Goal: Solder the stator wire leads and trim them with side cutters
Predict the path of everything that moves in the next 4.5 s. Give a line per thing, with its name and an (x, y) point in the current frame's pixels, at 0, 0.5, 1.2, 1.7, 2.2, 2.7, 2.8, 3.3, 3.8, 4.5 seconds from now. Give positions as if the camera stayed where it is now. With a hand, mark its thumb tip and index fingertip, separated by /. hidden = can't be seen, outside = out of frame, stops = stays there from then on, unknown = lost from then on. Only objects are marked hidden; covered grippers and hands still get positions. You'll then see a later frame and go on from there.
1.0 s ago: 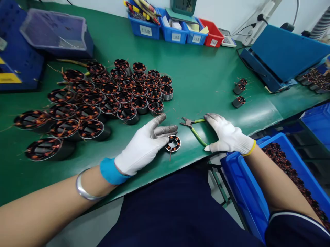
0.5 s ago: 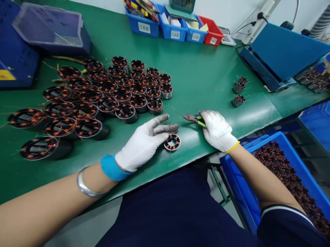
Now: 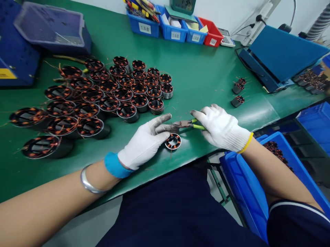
green-handled side cutters: (192, 124) (189, 125) (188, 121) (183, 119) (183, 120) (197, 111) (202, 120) (208, 122) stops
copper-wound stator: (173, 142) (172, 143) (172, 142) (170, 142) (171, 142) (171, 142) (170, 143) (173, 143) (244, 101) (252, 100)
copper-wound stator: (156, 106) (156, 106) (156, 106) (156, 106) (156, 106) (156, 106) (156, 106) (156, 106) (156, 106) (164, 106)
left hand: (175, 132)/(170, 115) (175, 133)/(171, 116) (175, 133)/(171, 115) (173, 133)/(171, 115) (173, 133)/(171, 114) (171, 135)/(167, 113) (168, 137)/(165, 113) (147, 114)/(144, 100) (152, 124)/(144, 123) (173, 134)/(171, 118)
right hand: (203, 130)/(192, 112) (201, 130)/(191, 114) (199, 124)/(189, 106) (193, 113)/(183, 108) (195, 115)/(189, 111) (201, 119)/(201, 106) (204, 124)/(205, 112) (173, 154)/(173, 145) (239, 104)/(242, 103) (220, 96)/(228, 92)

